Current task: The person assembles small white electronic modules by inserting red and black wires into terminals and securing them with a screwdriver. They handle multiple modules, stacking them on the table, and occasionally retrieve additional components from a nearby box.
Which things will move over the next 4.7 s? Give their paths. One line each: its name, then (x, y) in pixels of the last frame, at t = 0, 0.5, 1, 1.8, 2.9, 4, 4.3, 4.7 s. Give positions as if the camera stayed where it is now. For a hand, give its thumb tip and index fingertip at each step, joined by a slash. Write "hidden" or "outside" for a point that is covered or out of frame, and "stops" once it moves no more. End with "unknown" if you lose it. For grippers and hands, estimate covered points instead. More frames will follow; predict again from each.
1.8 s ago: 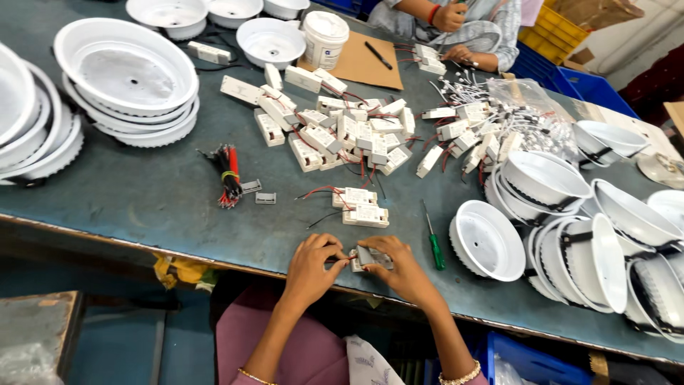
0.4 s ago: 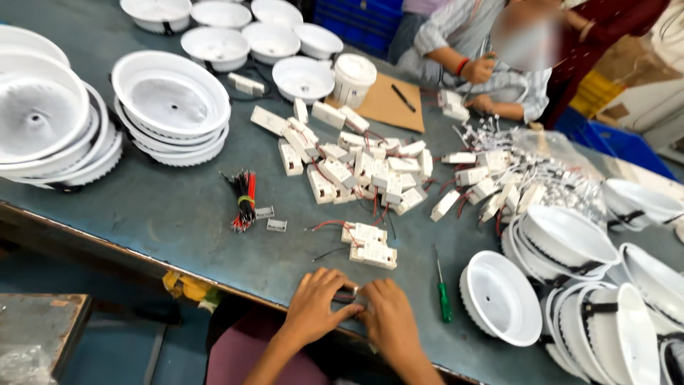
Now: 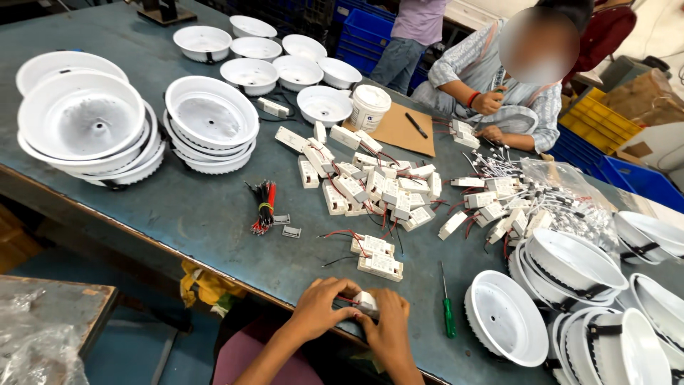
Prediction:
white electronic module with wires: (367, 303) (360, 301) (358, 302) (363, 315) (449, 207) stops
white electronic module with wires: (381, 266) (381, 266) (381, 266) (381, 266) (376, 300) (385, 302) (378, 300) (385, 317)
small gray terminal cover: (292, 231) (292, 231) (292, 231) (292, 231) (291, 234) (365, 292) (386, 308) (393, 319)
left hand: (359, 314)/(354, 294) (353, 310)/(344, 296) (355, 310)/(350, 294) (339, 287)/(344, 278) (290, 240)/(285, 228) (373, 311)/(375, 291) (362, 303)/(366, 296) (360, 317)/(358, 313)
right hand: (356, 315)/(366, 295) (350, 313)/(361, 295) (346, 312)/(357, 296) (357, 323)/(362, 301) (365, 310)/(371, 280) (381, 315)/(394, 291) (378, 318)/(389, 295) (384, 334)/(391, 305)

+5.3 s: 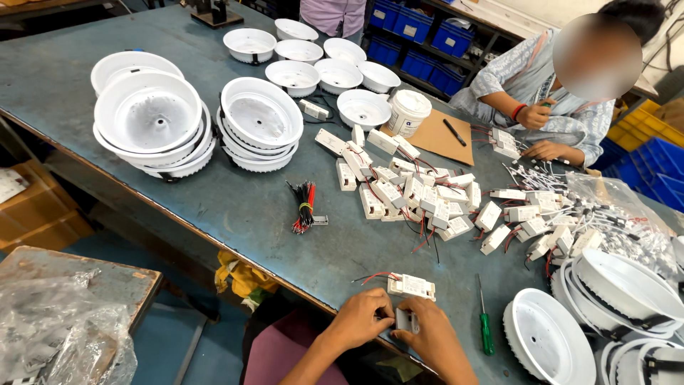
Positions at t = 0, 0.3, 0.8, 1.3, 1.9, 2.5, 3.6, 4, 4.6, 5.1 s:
white electronic module with wires: (406, 320) (404, 317) (413, 321) (410, 320) (410, 325) (407, 312) (402, 315) (400, 314) (403, 317) (480, 242)
left hand: (391, 323)/(387, 317) (391, 323)/(386, 316) (393, 319)/(391, 314) (393, 319)/(391, 313) (394, 326)/(389, 318) (398, 329)/(392, 307) (403, 328)/(398, 307) (404, 325)/(392, 310) (390, 308)/(393, 292) (385, 300)/(391, 293)
right hand: (395, 335)/(400, 306) (395, 334)/(401, 305) (405, 330)/(413, 304) (399, 334)/(406, 303) (401, 344)/(407, 312) (398, 327)/(405, 300) (394, 324)/(403, 304) (394, 324)/(401, 309) (400, 325)/(406, 303) (412, 294)/(423, 263)

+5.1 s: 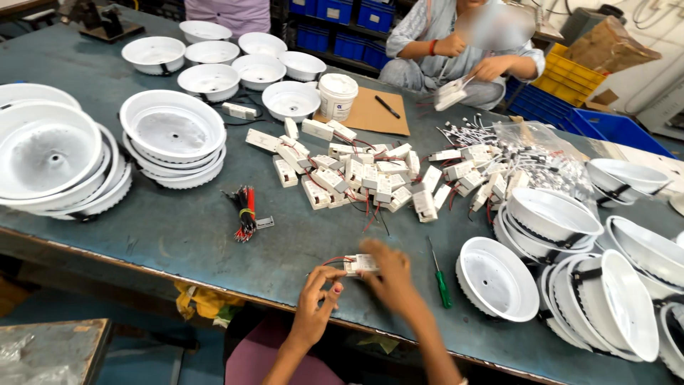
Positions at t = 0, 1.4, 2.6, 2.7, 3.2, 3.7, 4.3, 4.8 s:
white electronic module with wires: (363, 264) (380, 285) (374, 286) (375, 286) (370, 286) (370, 287) (384, 294) (362, 284)
small gray terminal cover: (264, 222) (384, 294) (387, 280) (387, 281) (368, 282) (361, 284) (367, 288) hidden
left hand: (337, 285)/(343, 277) (381, 282)/(385, 272) (349, 285)/(348, 282) (350, 285)/(348, 284) (348, 286)/(346, 285) (349, 287)/(346, 286) (351, 294)/(347, 291) (358, 293)/(347, 282)
right hand: (364, 272)/(368, 240) (384, 310)/(387, 280) (390, 293)/(393, 284) (391, 292)/(395, 285) (365, 294)/(363, 267) (361, 296)/(353, 273) (370, 308)/(364, 279) (360, 298)/(361, 277)

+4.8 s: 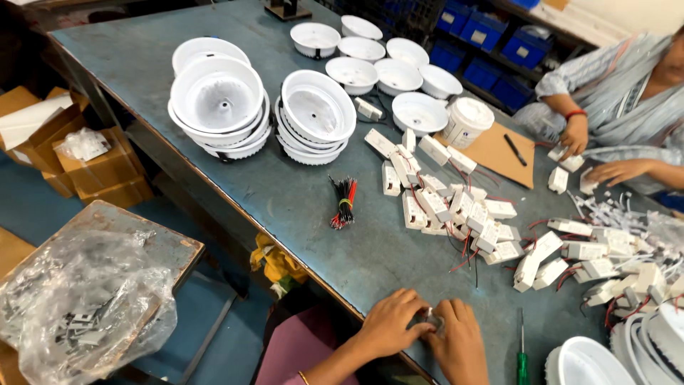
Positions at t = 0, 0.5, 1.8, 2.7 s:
white electronic module with wires: (434, 321) (439, 319) (513, 299) hidden
left hand: (433, 329)/(425, 312) (437, 324)/(426, 313) (406, 308)/(414, 297) outside
right hand: (427, 334)/(437, 314) (426, 324)/(437, 316) (530, 274)/(539, 270) (332, 203)/(335, 192)

